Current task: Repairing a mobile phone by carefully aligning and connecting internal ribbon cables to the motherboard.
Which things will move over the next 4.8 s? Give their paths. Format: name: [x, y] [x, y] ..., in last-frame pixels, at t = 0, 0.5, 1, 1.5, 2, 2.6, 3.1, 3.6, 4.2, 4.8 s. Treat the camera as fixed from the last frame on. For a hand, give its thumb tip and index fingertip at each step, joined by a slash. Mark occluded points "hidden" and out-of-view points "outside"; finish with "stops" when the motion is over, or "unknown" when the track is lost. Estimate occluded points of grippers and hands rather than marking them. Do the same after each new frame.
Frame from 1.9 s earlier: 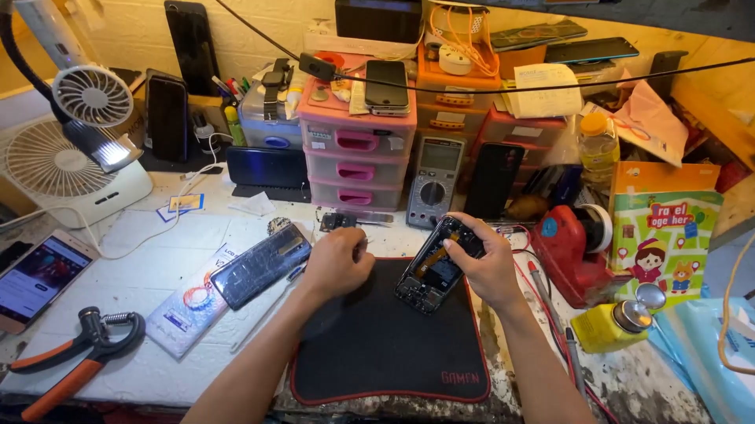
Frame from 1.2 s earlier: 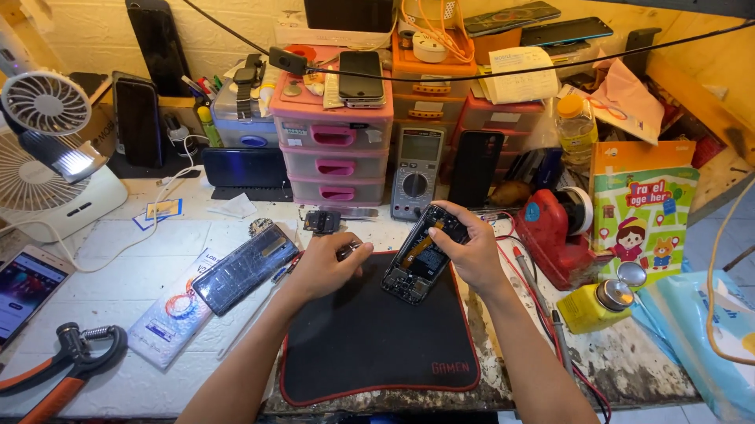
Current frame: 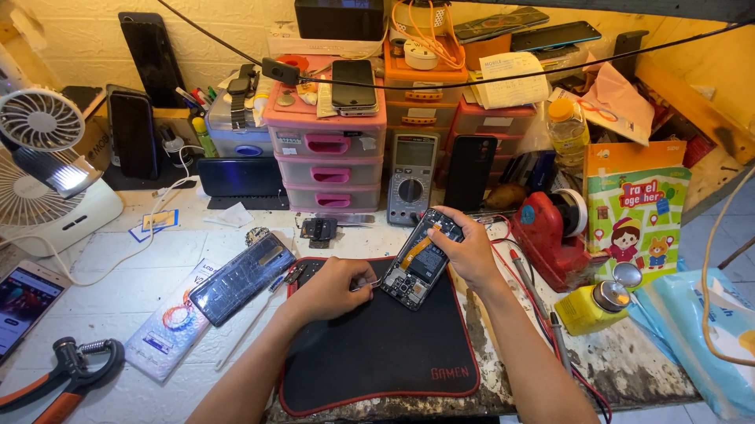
thin metal pry tool: [369, 284] [370, 283] [372, 279] [373, 282] [375, 274] [376, 271] [377, 269] stops
left hand: [370, 290]/[370, 290] [373, 288]/[371, 286] [378, 280]/[375, 279] [375, 285]/[374, 284] [382, 274]/[384, 271] [383, 272]/[386, 271] [382, 270]/[387, 269] [384, 269]/[386, 269] stops

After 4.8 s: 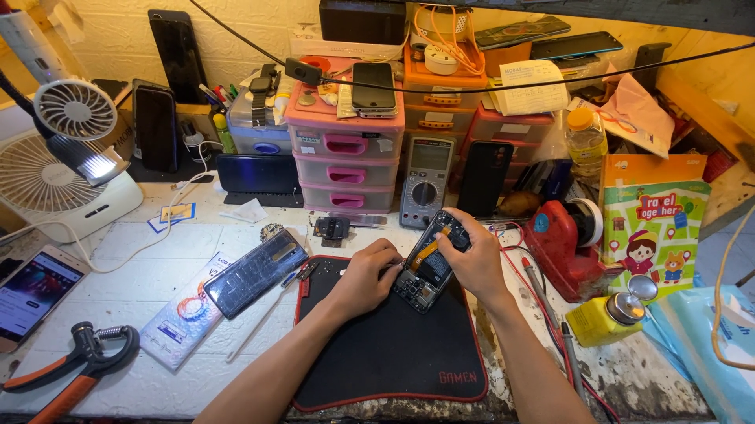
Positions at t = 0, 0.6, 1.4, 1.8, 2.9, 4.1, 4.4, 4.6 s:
left hand: [399, 266]/[401, 266] [401, 264]/[403, 264] [395, 273]/[396, 274] [389, 280]/[389, 282] [397, 268]/[397, 272] stops

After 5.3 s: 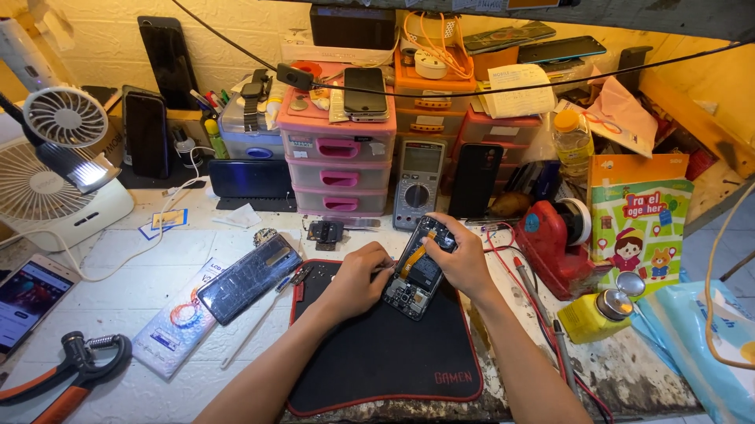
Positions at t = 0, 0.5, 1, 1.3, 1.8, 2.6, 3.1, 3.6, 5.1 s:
thin metal pry tool: [385, 267] [387, 263] [383, 267] [383, 265] [380, 266] [384, 269] [381, 267] [380, 268] [355, 259]
left hand: [390, 270]/[389, 273] [393, 264]/[393, 267] [391, 267]/[390, 269] [392, 266]/[391, 267] [383, 271]/[377, 281] [383, 275]/[384, 278] [383, 268]/[383, 273] [387, 264]/[386, 269] [365, 258]/[360, 267]

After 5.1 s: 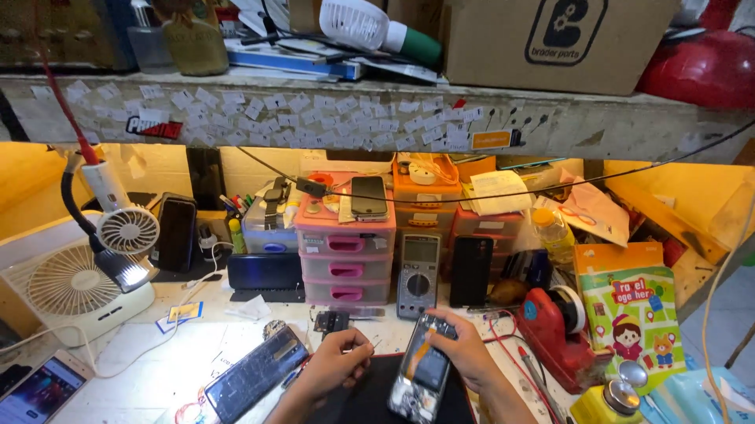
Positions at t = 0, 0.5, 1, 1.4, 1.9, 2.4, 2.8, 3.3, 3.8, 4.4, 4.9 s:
opened black smartphone with orange ribbon cable: [423, 369] [417, 408] [415, 419] [415, 419] [415, 419] [415, 419] [416, 395] [413, 381] [417, 353] [432, 324] [431, 327]
thin metal pry tool: [363, 347] [361, 336] [327, 311] [340, 312] [356, 313] [372, 314] [391, 343] [374, 322] [378, 314] [387, 329] [386, 331]
left hand: [373, 347]/[367, 356] [364, 336]/[360, 345] [339, 317]/[346, 306] [386, 299]/[382, 266] [370, 280]/[368, 256] [377, 316]/[385, 319] [397, 346]/[392, 361] [384, 322]/[391, 338] [374, 313]/[394, 329] [392, 328]/[394, 328] [393, 329]/[395, 332]
right hand: [426, 334]/[424, 313] [402, 360]/[409, 356] [483, 307]/[499, 271] [482, 344]/[498, 308] [395, 304]/[404, 273] [415, 316]/[415, 327] [408, 379]/[431, 357] [407, 374]/[424, 334] [414, 330]/[426, 310] [436, 309]/[459, 292] [430, 312]/[451, 294]

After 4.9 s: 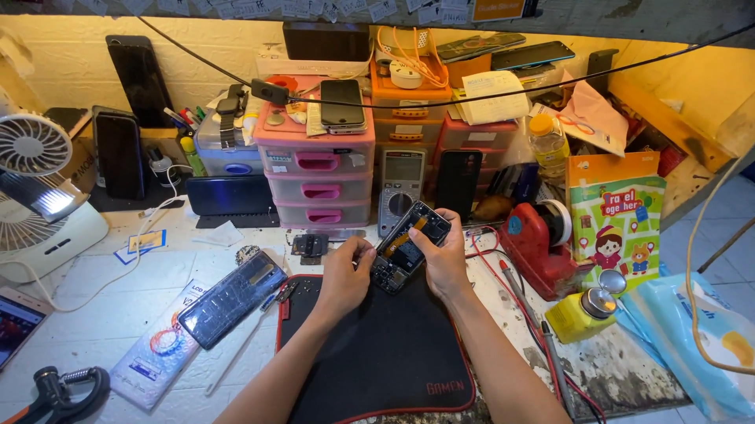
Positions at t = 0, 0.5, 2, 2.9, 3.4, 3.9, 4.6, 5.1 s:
opened black smartphone with orange ribbon cable: [409, 247] [396, 268] [378, 287] [382, 279] [371, 284] [383, 284] [421, 300] [413, 306]
right hand: [410, 232]/[433, 213] [396, 243]/[417, 225] [381, 261]/[395, 237] [385, 256]/[398, 233] [387, 263]/[396, 237] [387, 261]/[399, 238] [394, 284]/[394, 256] [392, 290]/[387, 264]

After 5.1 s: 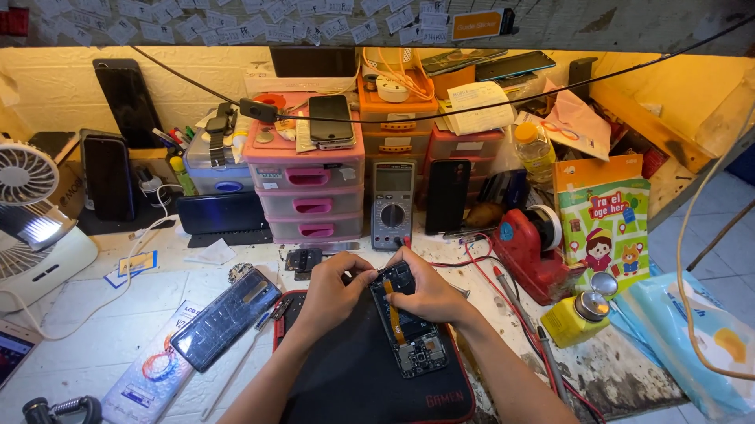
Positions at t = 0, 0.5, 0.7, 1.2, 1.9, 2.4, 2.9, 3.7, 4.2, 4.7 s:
opened black smartphone with orange ribbon cable: [408, 319] [408, 306] [405, 301] [408, 303] [404, 317] [403, 318] [400, 321] [400, 330] [410, 326] [409, 330]
thin metal pry tool: [357, 276] [357, 270] [351, 269] [354, 270] [361, 274] [356, 275] hidden hidden [346, 258] [344, 252]
left hand: [375, 271]/[375, 270] [370, 267]/[371, 268] [365, 264]/[369, 263] [366, 267]/[372, 264] [376, 269]/[377, 270] [373, 271]/[374, 273] [367, 276]/[362, 283] [370, 288]/[364, 287] [355, 261]/[356, 258] [349, 259]/[356, 246]
right hand: [387, 301]/[382, 276] [381, 290]/[382, 268] [383, 284]/[381, 259] [387, 287]/[379, 264] [376, 296]/[368, 281] [378, 304]/[371, 288] [372, 309]/[371, 300] [372, 319]/[366, 304] [381, 310]/[381, 291] [378, 320]/[377, 295]

